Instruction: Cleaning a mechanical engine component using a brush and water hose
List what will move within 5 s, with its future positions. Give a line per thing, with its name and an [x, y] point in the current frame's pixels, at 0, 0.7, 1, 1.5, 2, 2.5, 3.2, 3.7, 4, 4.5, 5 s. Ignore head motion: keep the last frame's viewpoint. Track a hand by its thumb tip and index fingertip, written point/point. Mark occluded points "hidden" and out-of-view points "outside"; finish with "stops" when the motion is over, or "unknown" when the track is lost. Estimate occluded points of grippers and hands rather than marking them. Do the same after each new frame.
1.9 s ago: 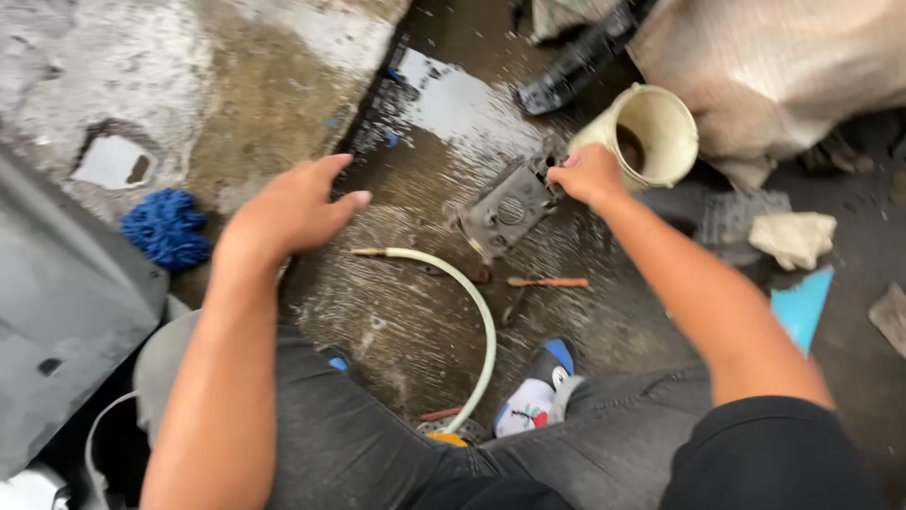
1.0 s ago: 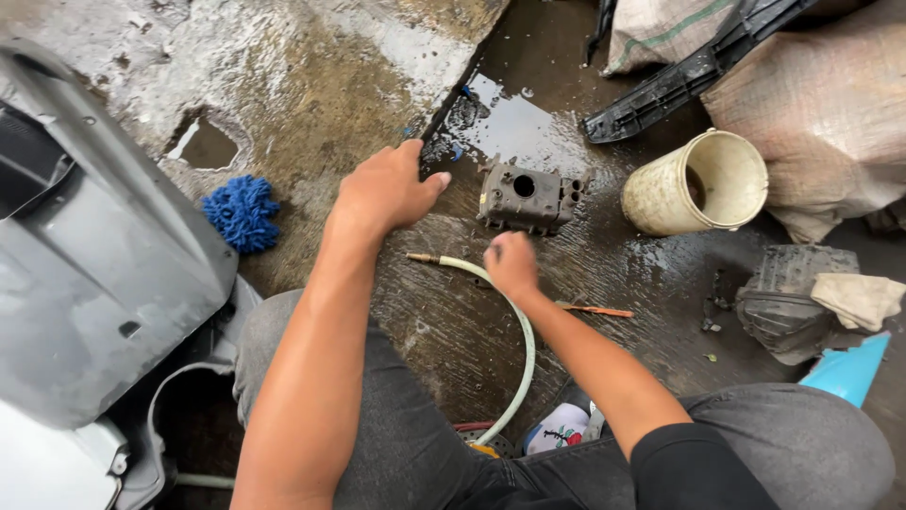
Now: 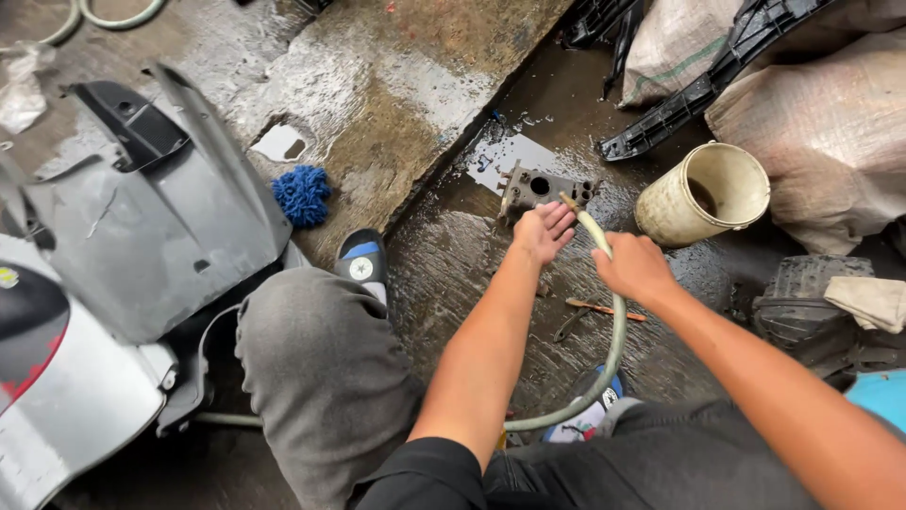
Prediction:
pale green hose with brass nozzle: [619, 312] [576, 294] [573, 283] [574, 286] [552, 263] [548, 263] [545, 258] [540, 243] [548, 240] [578, 248] [591, 263]
left hand: [548, 203]/[557, 202] [545, 227]/[553, 235] [541, 228]/[549, 231] [538, 230]/[546, 235] [500, 237]/[503, 238] [502, 230]/[499, 221] [506, 226]/[495, 220] [512, 218]/[501, 211] [511, 215]/[502, 212] [520, 215]/[520, 202] [553, 224]/[540, 204]
right hand: [598, 256]/[604, 261] [559, 252]/[567, 244] [559, 246]/[567, 237] [558, 253]/[562, 247] [541, 242]/[546, 235] [536, 243]/[537, 242] [534, 238]/[538, 227] [536, 226]/[540, 214] [546, 220]/[551, 211] [572, 223]/[579, 216] [583, 241]/[590, 232]

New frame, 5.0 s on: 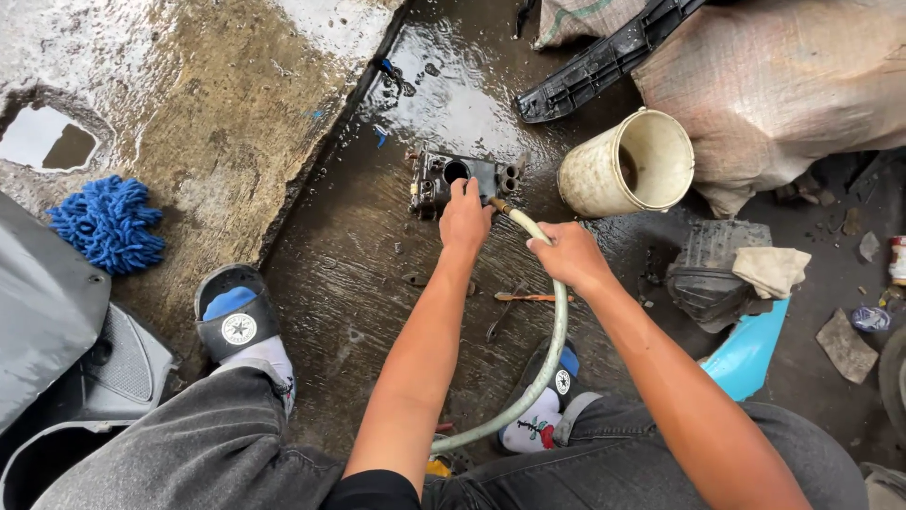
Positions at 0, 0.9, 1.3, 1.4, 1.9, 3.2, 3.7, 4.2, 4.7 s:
dark metal engine cover: [462, 181] [452, 196] [447, 185] [444, 184] [450, 176] [465, 170] [482, 178] [503, 166] [536, 186]
pale green hose with brass nozzle: [561, 312] [572, 298] [570, 298] [569, 295] [558, 301] [581, 296] [565, 273] [589, 274] [593, 275]
left hand: [487, 208]/[471, 182] [483, 221]/[456, 198] [480, 222]/[454, 200] [481, 224]/[455, 201] [482, 220]/[460, 197] [484, 217]/[475, 194] [473, 227]/[481, 200] [502, 213]/[508, 197] [524, 223]/[527, 216]
right hand: [532, 246]/[536, 229] [550, 228]/[555, 213] [546, 229]/[550, 213] [545, 226]/[549, 209] [539, 234]/[544, 215] [562, 232]/[559, 210] [539, 210]/[540, 183] [572, 208]/[572, 185] [580, 212]/[583, 190]

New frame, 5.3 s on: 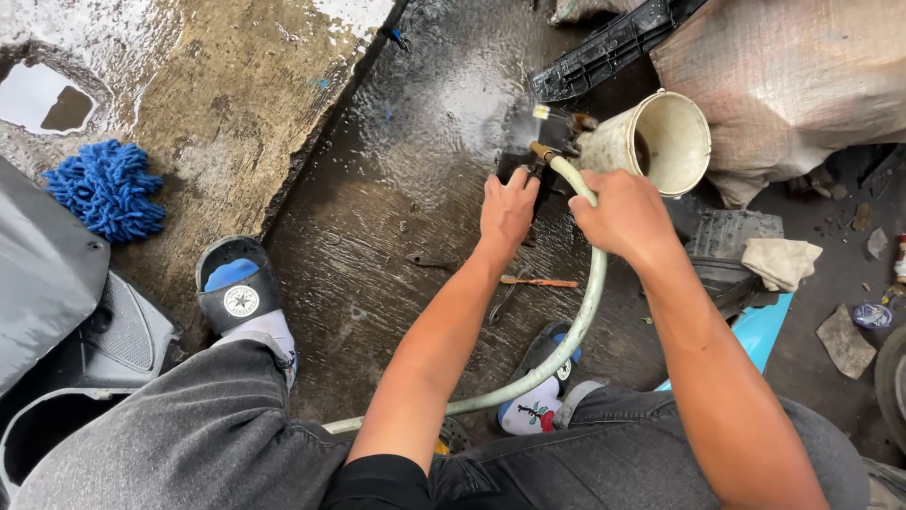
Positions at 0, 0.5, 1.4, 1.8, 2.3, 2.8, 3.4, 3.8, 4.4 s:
dark metal engine cover: [539, 149] [473, 181] [485, 172] [485, 172] [485, 172] [485, 172] [485, 172] [458, 160] [457, 162]
pale green hose with brass nozzle: [597, 269] [582, 295] [571, 326] [568, 330] [523, 350] [486, 311] stops
dark brown paintbrush: [437, 264] [437, 264] [437, 264] [437, 264] [437, 264] [437, 264] hidden hidden [492, 95]
left hand: [526, 190]/[530, 186] [482, 185]/[478, 193] [502, 203]/[508, 206] [491, 215]/[497, 215] [410, 248]/[398, 249] [447, 26]/[444, 5] [405, 167]/[421, 142] [417, 202]/[426, 133] [422, 195]/[431, 148]
right hand: [578, 203]/[583, 180] [558, 229]/[559, 214] [541, 258]/[542, 241] [534, 263]/[532, 252] [481, 285]/[486, 263] [607, 200]/[599, 186] [441, 246]/[426, 247] [432, 267]/[431, 251] [473, 160]/[468, 153]

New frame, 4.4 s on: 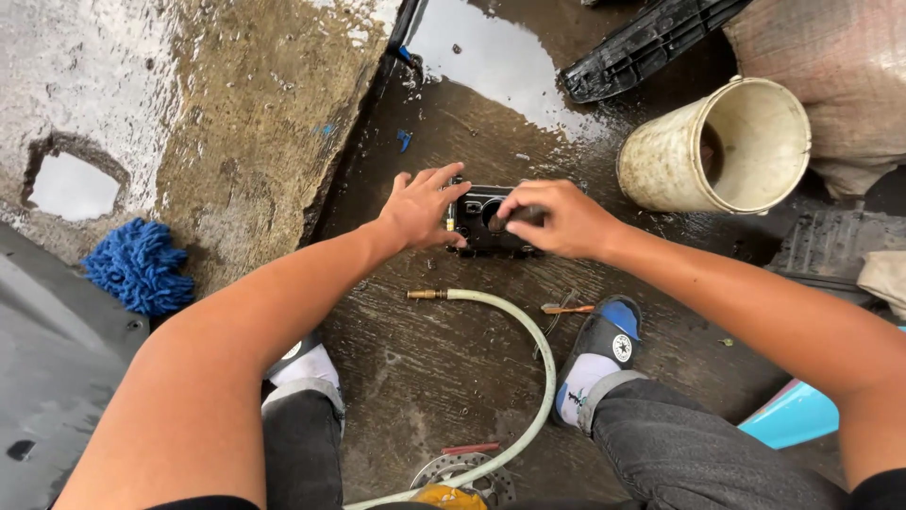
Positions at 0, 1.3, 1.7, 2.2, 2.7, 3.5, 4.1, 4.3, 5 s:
dark brown paintbrush: [521, 215] [492, 249] [497, 211] [493, 213] [539, 219] [526, 195] [513, 255] [520, 249] [484, 261]
right hand: [512, 227]/[506, 219] [494, 253]/[491, 251] [503, 212]/[499, 210] [491, 217]/[487, 215] [543, 223]/[536, 225] [528, 204]/[521, 198] [513, 260]/[507, 254] [526, 253]/[520, 247] [485, 260]/[480, 259]

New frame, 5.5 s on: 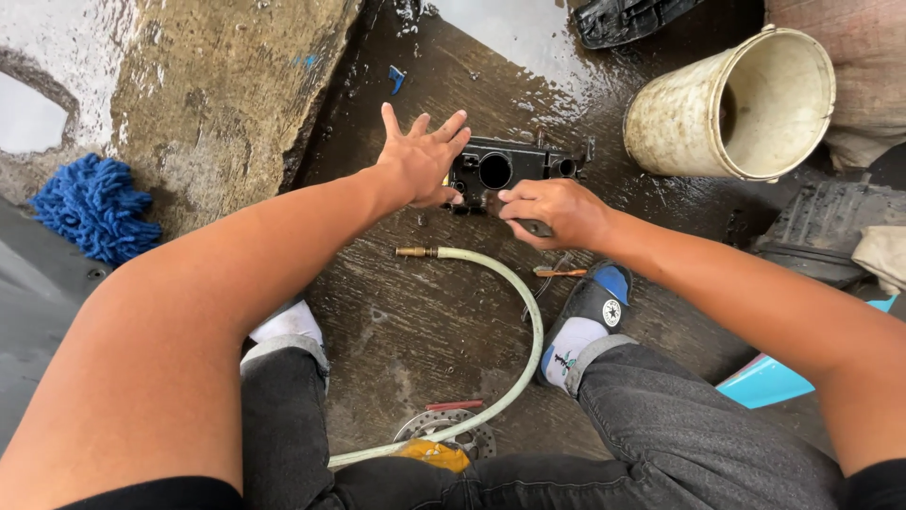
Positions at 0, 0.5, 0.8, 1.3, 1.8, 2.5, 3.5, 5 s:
dark metal engine cover: [504, 171] [494, 193] [484, 180] stops
dark brown paintbrush: [518, 215] [585, 162] [557, 195] [523, 224] [516, 241] [525, 192] [520, 168] [535, 147]
left hand: [455, 199]/[462, 133] [433, 175]/[435, 165] [425, 228]/[420, 200] [458, 228]/[478, 158] [460, 231]/[472, 168] [458, 231]/[441, 192] [464, 230]/[436, 195] [448, 231]/[475, 183]
right hand: [511, 221]/[508, 217] [576, 161]/[577, 155] [553, 202]/[552, 192] [522, 233]/[517, 218] [513, 247]/[505, 237] [520, 195]/[508, 190] [515, 173]/[510, 160] [528, 148]/[539, 170]

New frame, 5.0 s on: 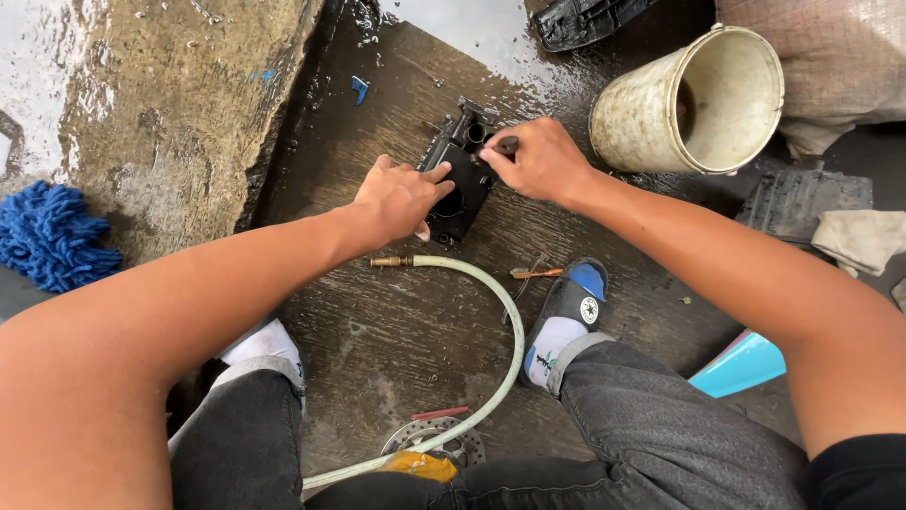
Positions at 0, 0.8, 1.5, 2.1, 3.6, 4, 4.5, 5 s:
dark brown paintbrush: [500, 149] [510, 159] [529, 167] [530, 171] [544, 197] stops
orange toothbrush: [538, 272] [538, 272] [538, 272] [538, 272] [523, 260] [520, 157] [531, 142] [541, 136]
right hand: [492, 151]/[504, 172] [500, 162]/[499, 164] [525, 164]/[514, 159] [523, 173]/[522, 167] [529, 261]/[528, 253] [538, 158]/[519, 155] [525, 170]/[519, 154] [537, 149]/[537, 152]

